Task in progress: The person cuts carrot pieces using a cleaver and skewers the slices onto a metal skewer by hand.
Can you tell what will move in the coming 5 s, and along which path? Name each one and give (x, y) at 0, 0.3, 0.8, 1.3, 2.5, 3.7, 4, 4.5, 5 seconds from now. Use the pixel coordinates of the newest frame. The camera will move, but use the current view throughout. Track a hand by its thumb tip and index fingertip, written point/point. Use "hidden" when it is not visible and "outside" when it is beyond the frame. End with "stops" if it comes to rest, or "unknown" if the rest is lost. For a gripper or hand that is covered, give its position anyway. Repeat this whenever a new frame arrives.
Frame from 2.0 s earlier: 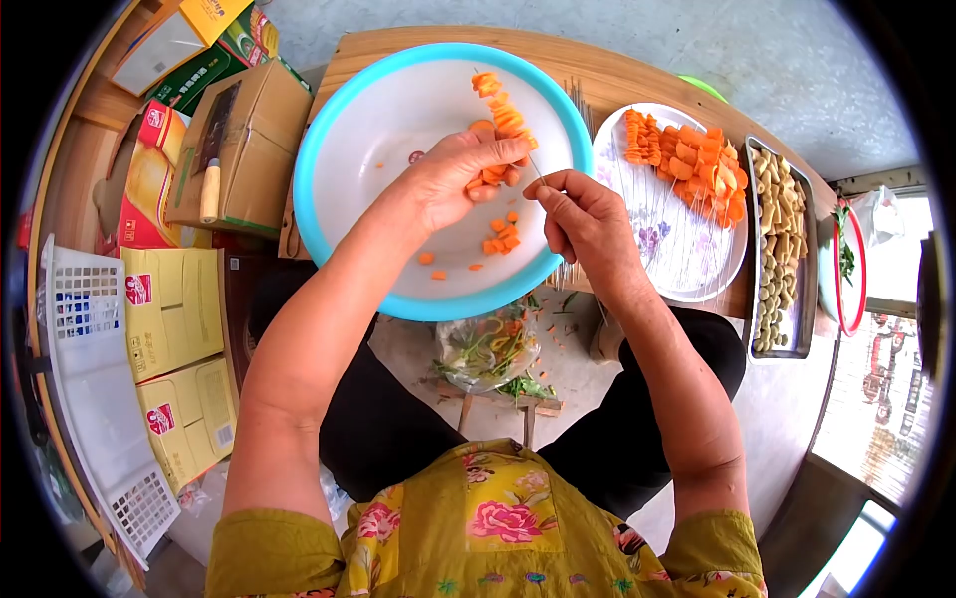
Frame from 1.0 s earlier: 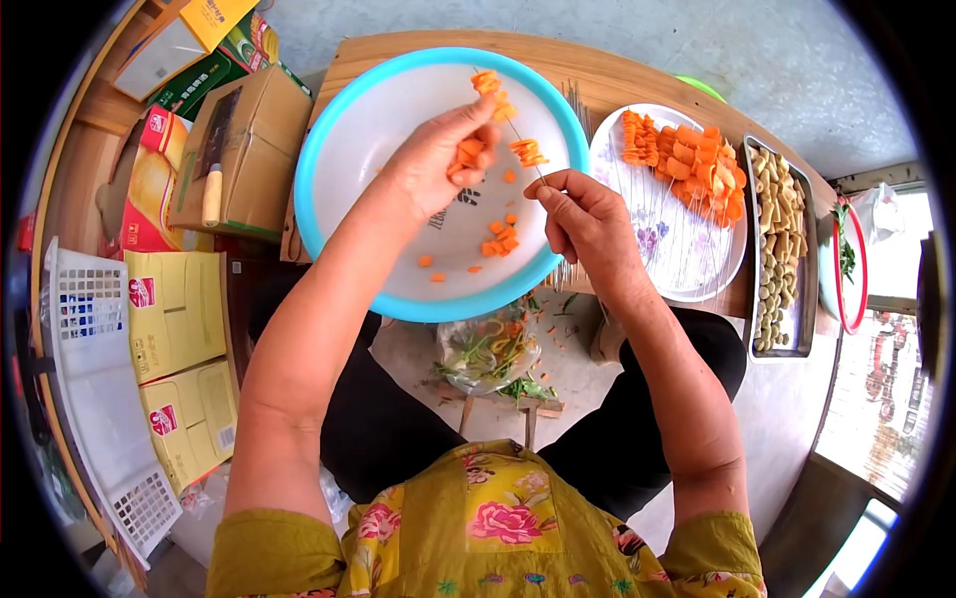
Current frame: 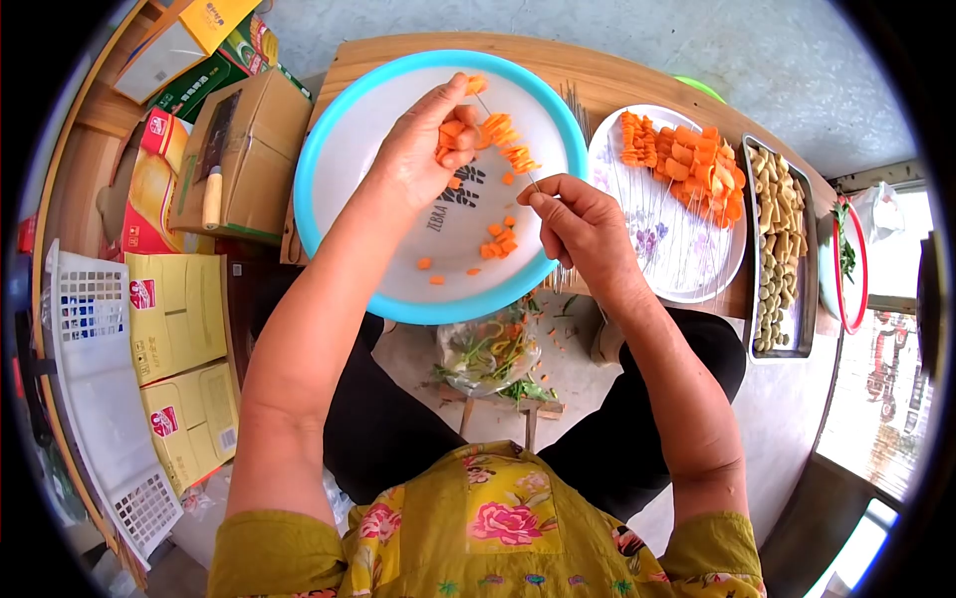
metal skewer with carrot slices: (508, 141) (509, 135) (510, 137) (519, 132) (494, 150) (488, 153) (488, 152) (504, 150) (509, 141)
handful of carrot slices: (450, 139) (462, 150) (459, 149) (498, 215) hidden hidden hidden hidden (439, 157)
left hand: (462, 78)/(482, 90) (482, 96)/(497, 110) (476, 93)/(487, 109) (514, 189)/(523, 187) (438, 111)/(442, 106) (441, 105)/(435, 100) (443, 104)/(437, 100) (466, 118)/(467, 112) (447, 117)/(468, 120)
right hand: (536, 198)/(525, 206) (539, 196)/(528, 204) (539, 197)/(527, 205) (543, 189)/(532, 197) (525, 208)/(517, 220) (521, 211)/(513, 223) (522, 210)/(514, 222) (531, 201)/(517, 213) (540, 194)/(525, 207)

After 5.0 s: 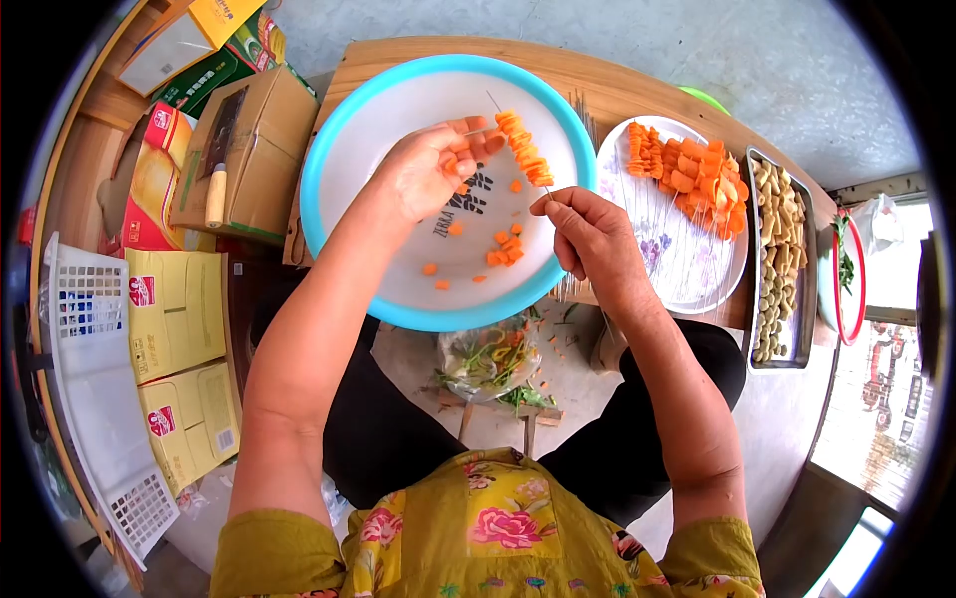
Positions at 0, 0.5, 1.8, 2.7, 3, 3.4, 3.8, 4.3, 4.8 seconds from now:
metal skewer with carrot slices: (524, 151) hidden hidden (516, 164) (523, 152) (532, 149) (537, 148) (512, 169) (507, 171)
handful of carrot slices: (451, 163) (442, 169) hidden hidden (437, 157) (502, 227) hidden hidden hidden
left hand: (461, 123)/(481, 127) (457, 125)/(472, 113) (456, 115)/(454, 112) (468, 121)/(471, 117) (459, 118)/(468, 120) (503, 195)/(515, 204) (485, 147)/(498, 142) (458, 126)/(458, 121) (457, 123)/(457, 119)

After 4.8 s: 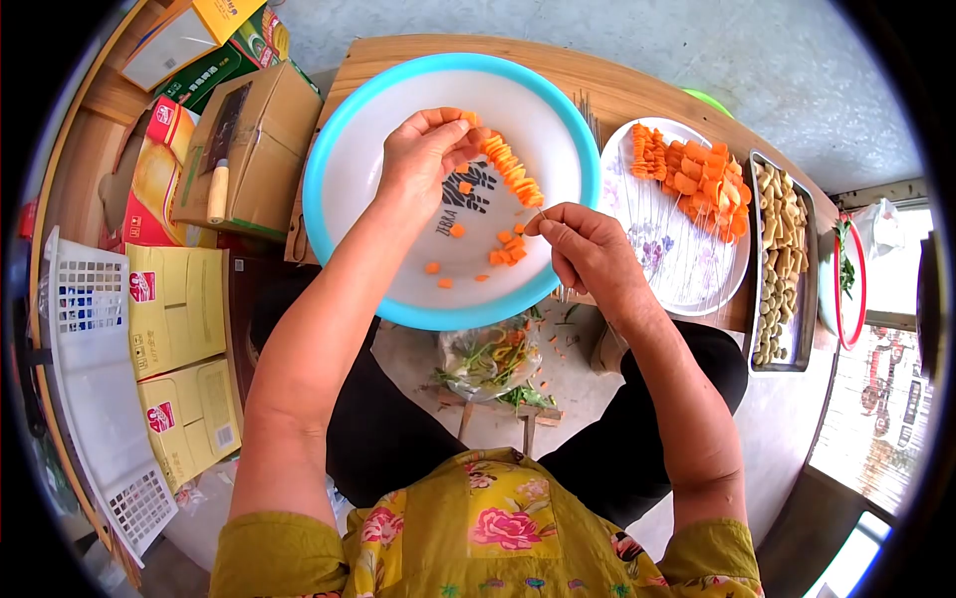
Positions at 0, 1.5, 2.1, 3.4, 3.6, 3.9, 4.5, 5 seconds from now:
metal skewer with carrot slices: (512, 170) (559, 153) (567, 146) (570, 149) (559, 151) (538, 161) (524, 172) (525, 172)
handful of carrot slices: hidden hidden (510, 164) (518, 169) (502, 149) (467, 150) hidden hidden
left hand: (463, 122)/(462, 118) (506, 240)/(510, 236) (504, 151)/(515, 148) (518, 163)/(519, 165) (507, 137)/(508, 141) (480, 125)/(477, 126) stops
right hand: (547, 223)/(532, 237) (581, 203)/(564, 215) (589, 200)/(571, 209) (592, 205)/(574, 214) (585, 204)/(569, 215) (568, 214)/(552, 229) (554, 227)/(541, 239) (554, 224)/(541, 239)

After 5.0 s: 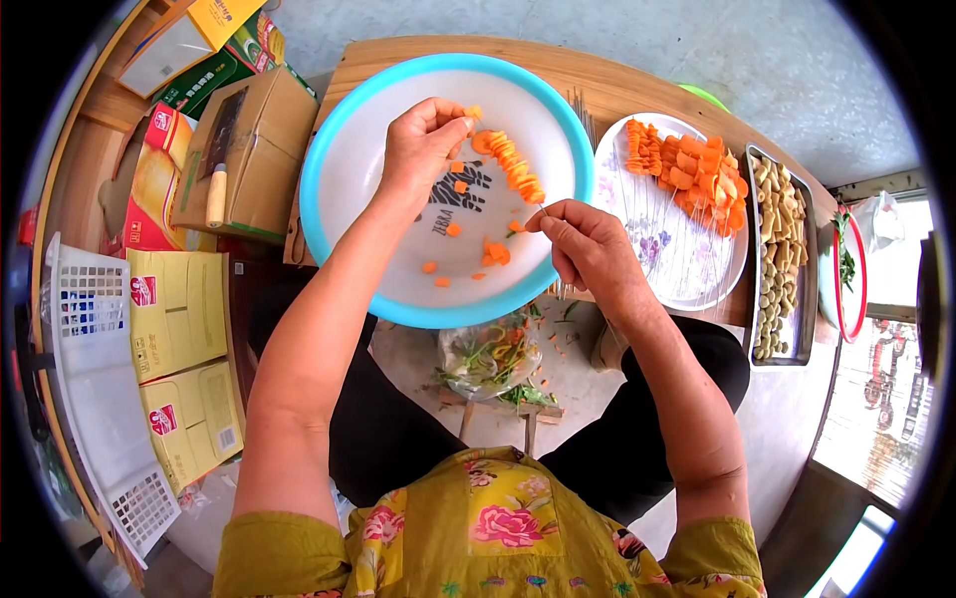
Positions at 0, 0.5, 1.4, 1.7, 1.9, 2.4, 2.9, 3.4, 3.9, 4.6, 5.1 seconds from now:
metal skewer with carrot slices: (517, 169) (525, 160) (510, 167) (505, 170) (507, 170) (519, 156) (503, 167) (502, 168) (523, 156) (554, 152) (536, 167)
left hand: (469, 125)/(469, 124) (469, 128)/(474, 117) (460, 124)/(456, 117) (460, 123)/(454, 116) (466, 129)/(462, 121) (457, 145)/(462, 133) (457, 126)/(452, 120) (462, 123)/(458, 120) (473, 133)/(480, 127) (500, 250)/(498, 240) (489, 152)/(491, 150)

